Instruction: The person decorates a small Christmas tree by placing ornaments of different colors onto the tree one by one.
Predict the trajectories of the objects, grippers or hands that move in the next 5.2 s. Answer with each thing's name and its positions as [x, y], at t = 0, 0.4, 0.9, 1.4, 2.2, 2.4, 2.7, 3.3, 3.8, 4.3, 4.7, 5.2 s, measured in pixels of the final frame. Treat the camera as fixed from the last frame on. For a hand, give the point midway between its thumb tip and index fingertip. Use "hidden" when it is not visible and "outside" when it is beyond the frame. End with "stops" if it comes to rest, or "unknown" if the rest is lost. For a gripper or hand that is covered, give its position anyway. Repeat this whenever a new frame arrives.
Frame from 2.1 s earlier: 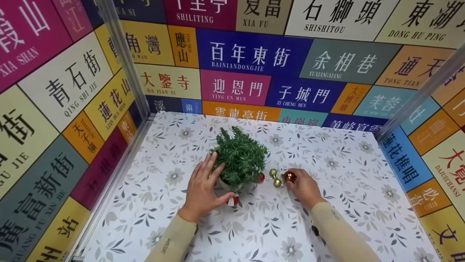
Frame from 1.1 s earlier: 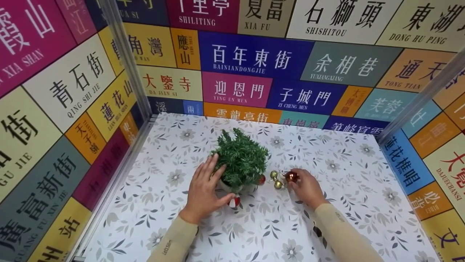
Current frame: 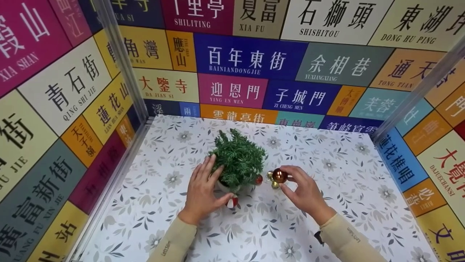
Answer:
shiny copper ball ornament: [280, 175] [272, 178] [263, 180] [258, 182] [255, 182] [255, 182] [254, 183] [251, 187] [248, 188] [243, 192] stops
left hand: [232, 176] [232, 177] [235, 175] [242, 178] [247, 176] [245, 175] stops
right hand: [284, 174] [278, 176] [269, 177] [265, 179] [260, 179] [260, 179] [260, 180] [256, 183] [254, 183] [254, 182] [252, 179] [249, 179]

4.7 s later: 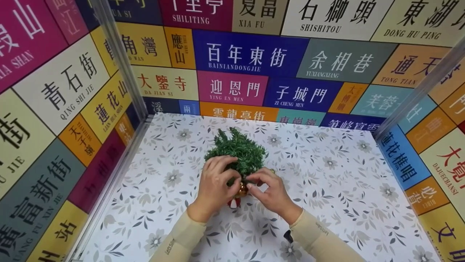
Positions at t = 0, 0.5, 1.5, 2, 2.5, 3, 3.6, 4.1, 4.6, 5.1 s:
shiny copper ball ornament: [241, 190] [242, 190] [244, 187] [245, 182] [245, 179] [244, 179] [243, 182] [242, 182] stops
left hand: [243, 173] [243, 173] [242, 173] [243, 166] [243, 163] [241, 163] [241, 167] [241, 162] [236, 164] [236, 164]
right hand: [252, 179] [249, 178] [252, 175] [254, 168] [253, 164] [253, 165] [253, 168] [256, 167] [272, 167] [288, 169]

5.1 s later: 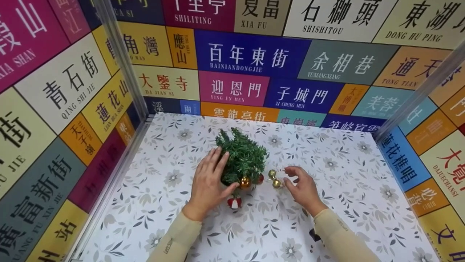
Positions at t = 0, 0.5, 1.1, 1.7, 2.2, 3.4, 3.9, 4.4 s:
right hand: [289, 170] [286, 176] [279, 179] stops

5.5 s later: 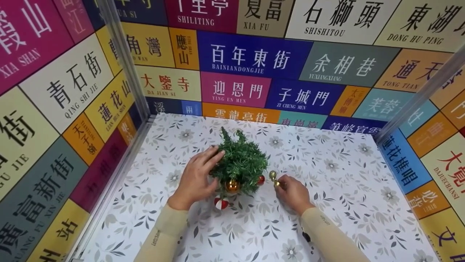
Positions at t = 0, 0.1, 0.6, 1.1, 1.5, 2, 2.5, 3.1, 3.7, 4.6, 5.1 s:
small gold ball ornament: [277, 183] [277, 183] [277, 184] [277, 184] [277, 184] [277, 183] [281, 182] [281, 182] [274, 183] [262, 186] [258, 187]
left hand: [224, 160] [224, 160] [222, 159] [221, 159] [221, 159] [223, 160] [223, 160] [223, 160] [224, 161] [247, 174] [254, 182]
right hand: [282, 181] [282, 181] [281, 182] [281, 182] [281, 182] [281, 182] [284, 180] [286, 180] [279, 180] [267, 183] [264, 183]

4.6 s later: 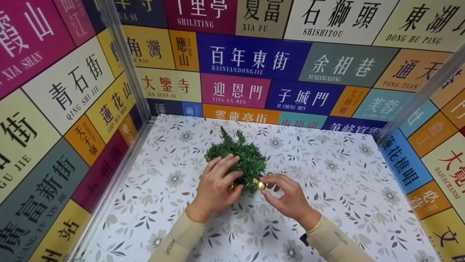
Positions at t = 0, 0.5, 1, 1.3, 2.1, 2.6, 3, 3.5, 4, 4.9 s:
small gold ball ornament: [261, 186] [257, 187] [257, 188] [254, 194] [252, 195] [251, 195] [252, 191] [253, 188] stops
left hand: [246, 174] [253, 182] [250, 181] [248, 180] [253, 183] [251, 185] [250, 184] [251, 180] [251, 176] [251, 172]
right hand: [266, 183] [263, 183] [264, 184] [260, 189] [254, 187] [260, 189] [263, 186] [263, 179] [264, 177] [262, 174]

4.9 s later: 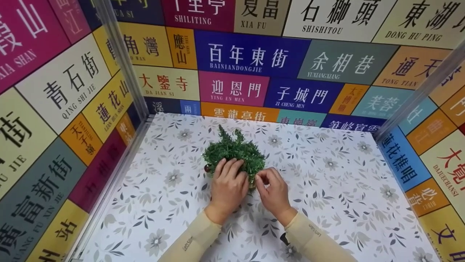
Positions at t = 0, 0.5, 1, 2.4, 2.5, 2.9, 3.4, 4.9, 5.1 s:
right hand: [261, 173] [260, 178] [259, 178] [278, 177] [280, 177] [284, 175] [282, 169] [273, 170] [273, 170]

